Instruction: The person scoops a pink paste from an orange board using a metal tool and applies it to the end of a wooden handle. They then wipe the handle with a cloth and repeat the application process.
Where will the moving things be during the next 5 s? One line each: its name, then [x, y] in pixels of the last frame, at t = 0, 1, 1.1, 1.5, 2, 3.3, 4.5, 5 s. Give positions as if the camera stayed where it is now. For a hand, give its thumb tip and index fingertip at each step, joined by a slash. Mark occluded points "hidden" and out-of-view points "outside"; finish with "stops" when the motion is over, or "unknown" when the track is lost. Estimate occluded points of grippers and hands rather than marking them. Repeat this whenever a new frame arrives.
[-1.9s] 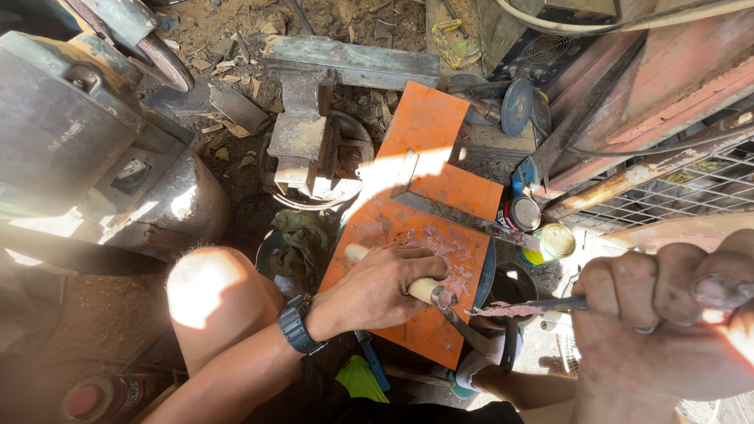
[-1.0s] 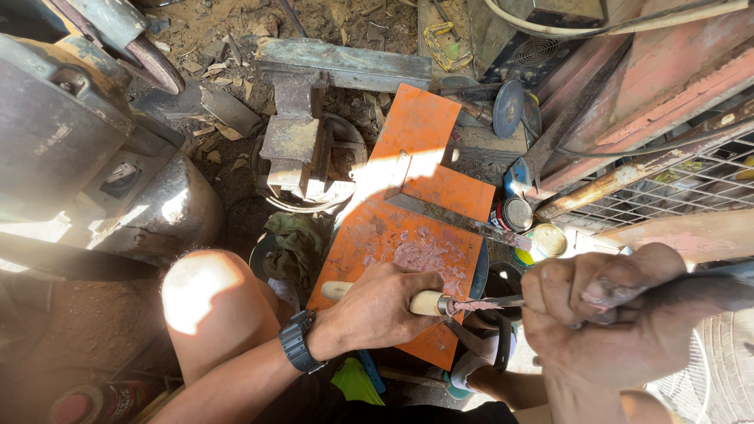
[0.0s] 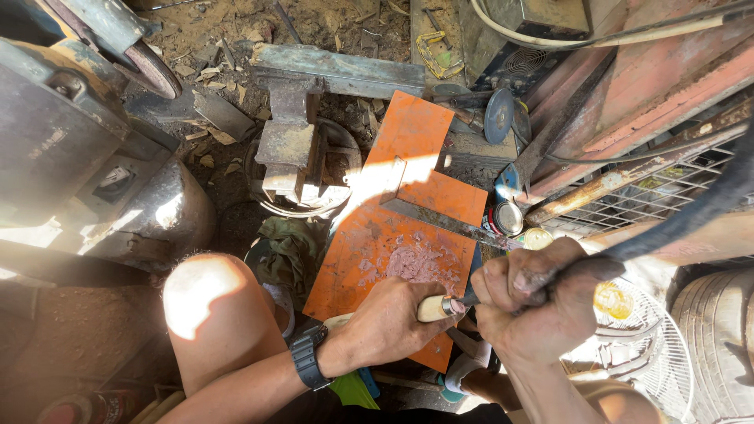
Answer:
wooden handle: [391, 317] [388, 265] [392, 270] [382, 291] [356, 281] [369, 278] [352, 297] [340, 275]
curved metal sickle blade: [654, 238] [354, 15] [349, 5] [323, 50] [286, 92] [261, 97] [261, 41] outside
left hand: [457, 321]/[447, 310] outside/[344, 10] outside [307, 23]/[344, 61] [253, 55]/[298, 72] [248, 65]/[297, 85] [256, 12]/[295, 43] outside/[338, 52]
right hand: [614, 269]/[537, 292] [365, 324]/[368, 312] [366, 328]/[367, 314] [358, 347]/[364, 338] [356, 359]/[377, 284] [426, 326]/[403, 312] [367, 312]/[353, 305] [307, 266]/[315, 259]

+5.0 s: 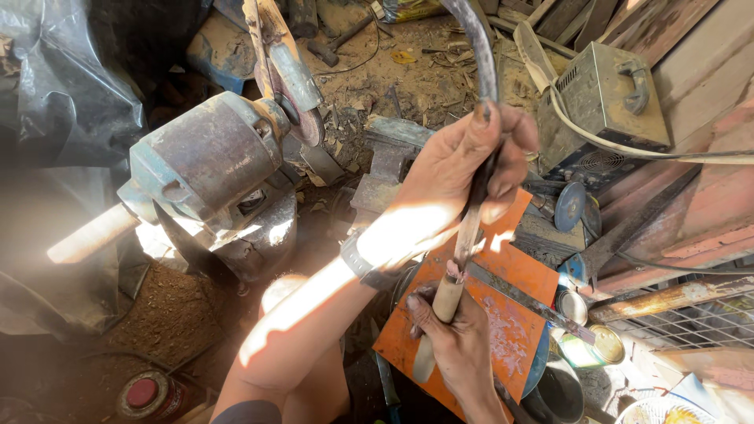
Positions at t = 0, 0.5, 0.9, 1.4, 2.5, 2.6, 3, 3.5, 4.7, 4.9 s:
wooden handle: [439, 318] [437, 324] [435, 325] [428, 292] [398, 158] [407, 128] [406, 131] [422, 156] [517, 260] [515, 265]
curved metal sickle blade: [489, 104] [486, 131] [497, 130] [507, 114] [447, 53] [449, 30] [441, 53] [448, 17] [494, 110] [498, 113]
left hand: [481, 111]/[529, 149] [476, 143]/[518, 196] [487, 141]/[516, 214] [474, 90]/[498, 123] [289, 131]/[297, 126] [287, 131]/[295, 126] [285, 132]/[293, 122] [360, 146]/[354, 132] [490, 192]/[495, 190] [491, 194]/[495, 193]
right hand: [414, 302]/[416, 299] [410, 299]/[408, 307] [407, 303]/[412, 309] [409, 264]/[411, 266] [382, 140]/[384, 138] [389, 109]/[393, 109] [400, 113]/[420, 99] [398, 155]/[411, 150] [561, 284]/[484, 291] [558, 293]/[484, 297]

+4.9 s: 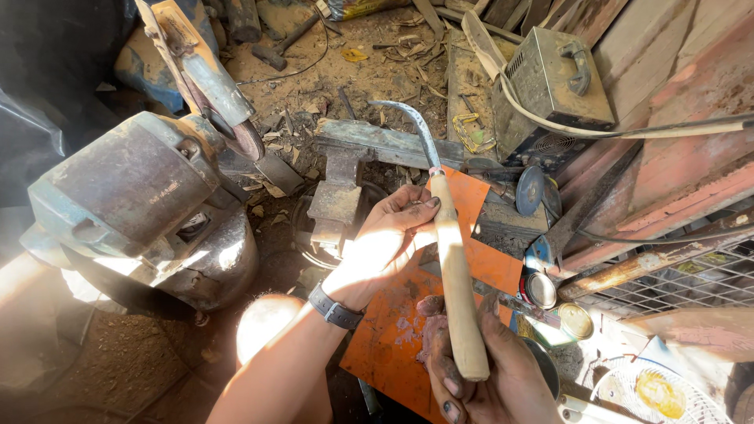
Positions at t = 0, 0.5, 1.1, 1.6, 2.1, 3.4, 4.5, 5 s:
wooden handle: [456, 273] [447, 287] [460, 280] [452, 270] [454, 274] [470, 295] [460, 313] [486, 320]
curved metal sickle blade: [421, 121] [456, 83] [489, 51] [411, 103] [417, 108] [634, 152] [486, 191] [622, 175]
left hand: [428, 201]/[433, 199] [445, 223]/[455, 202] [461, 238]/[480, 223] [421, 211]/[438, 184] [421, 205]/[441, 180] [473, 316]/[491, 283] [452, 324]/[474, 297] [516, 318]/[520, 291]
right hand: [494, 300]/[427, 311] [462, 339]/[415, 323] [438, 337]/[443, 297] [442, 336]/[517, 264] [434, 352]/[513, 275] [473, 337]/[507, 283] [511, 377]/[510, 379] [568, 334]/[574, 329]

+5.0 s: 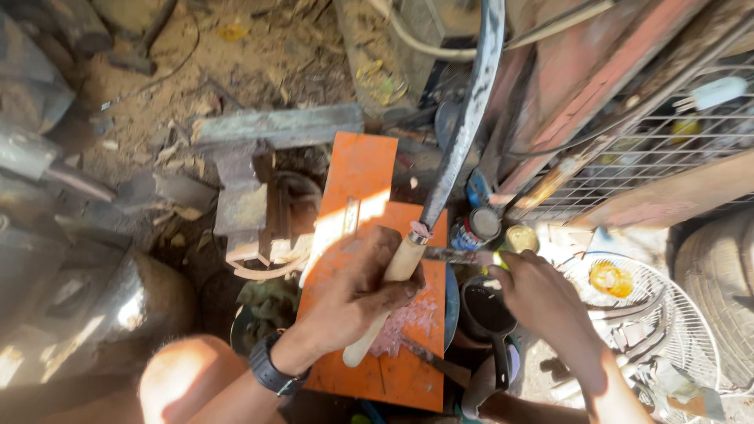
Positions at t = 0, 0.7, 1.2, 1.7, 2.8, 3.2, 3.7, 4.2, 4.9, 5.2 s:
wooden handle: [384, 299] [402, 303] [401, 291] [379, 302] [357, 262] [356, 292] [371, 308] [369, 324] stops
curved metal sickle blade: [476, 100] [526, 87] [592, 140] [592, 165] [420, 146] [444, 108] [440, 118] [457, 84] [496, 87] [538, 129]
left hand: [414, 287]/[413, 256] [421, 281]/[438, 254] [434, 295]/[433, 269] [427, 292]/[431, 261] [369, 268]/[371, 229] [361, 251]/[386, 242] [371, 256]/[402, 254] [367, 272]/[405, 270] [371, 278]/[406, 277] [385, 286]/[415, 271]
right hand: [499, 273]/[506, 265] [458, 353]/[444, 256] [466, 343]/[455, 259] [446, 327]/[449, 268] [494, 284]/[491, 276] [479, 325]/[481, 322] [491, 277]/[484, 255] [436, 299]/[430, 260] [434, 319]/[424, 269] [424, 309]/[430, 267]

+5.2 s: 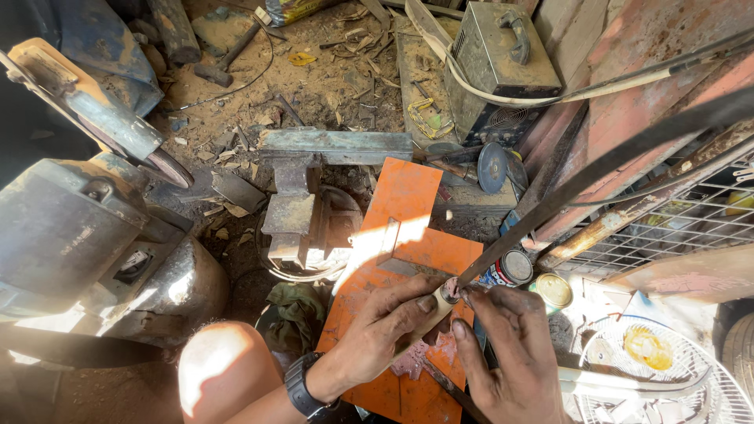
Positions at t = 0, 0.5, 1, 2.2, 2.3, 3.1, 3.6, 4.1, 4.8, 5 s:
wooden handle: [410, 332] [412, 333] [411, 325] [413, 323] [412, 323] [412, 321] [407, 320] [414, 317] [408, 309] [407, 304]
curved metal sickle blade: [595, 171] [593, 158] [599, 176] [599, 198] [597, 187] [594, 190] [600, 218] [584, 167] [552, 146] [544, 139]
left hand: [425, 298]/[455, 290] [432, 302]/[458, 289] [441, 310]/[454, 293] [449, 318]/[456, 299] [445, 315]/[455, 296] [443, 311]/[456, 291] [450, 319]/[450, 292] [434, 304]/[450, 278] [442, 308]/[436, 288] [436, 304]/[430, 290]
right hand: [460, 327]/[472, 287] [469, 327]/[482, 299] [465, 334]/[477, 299] [474, 337]/[474, 291] [484, 345]/[487, 291] [473, 339]/[469, 294] [467, 339]/[468, 295] [470, 346]/[462, 283] [443, 347]/[451, 278] [441, 351]/[448, 286]

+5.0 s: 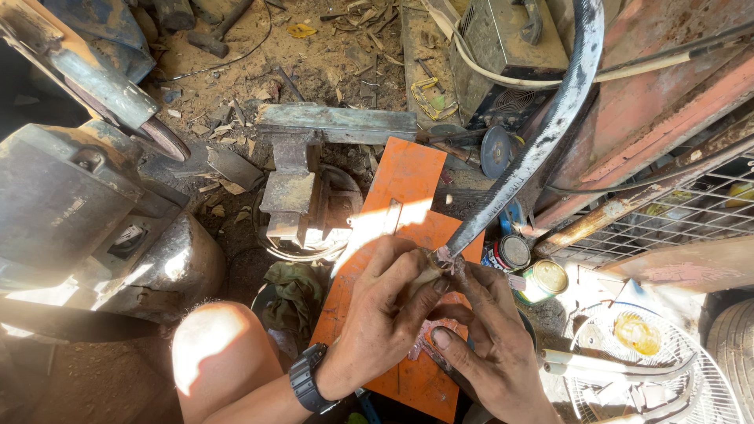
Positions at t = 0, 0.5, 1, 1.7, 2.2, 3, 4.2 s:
wooden handle: [410, 286] [387, 312] [382, 300] [396, 293] [408, 291] [394, 300] [408, 296]
curved metal sickle blade: [561, 118] [457, 156] [440, 173] [515, 124] [568, 140] [567, 166] [528, 160]
left hand: [440, 287]/[434, 273] [410, 271]/[417, 250] [402, 268]/[408, 243] [424, 270]/[430, 241] [444, 294]/[440, 269] [442, 296]/[437, 269] [428, 280]/[443, 262]
right hand: [443, 334]/[451, 269] [485, 290]/[472, 268] [475, 328]/[457, 302] [473, 318]/[477, 275] [448, 342]/[458, 266] [480, 320]/[480, 284] [462, 322]/[465, 264]

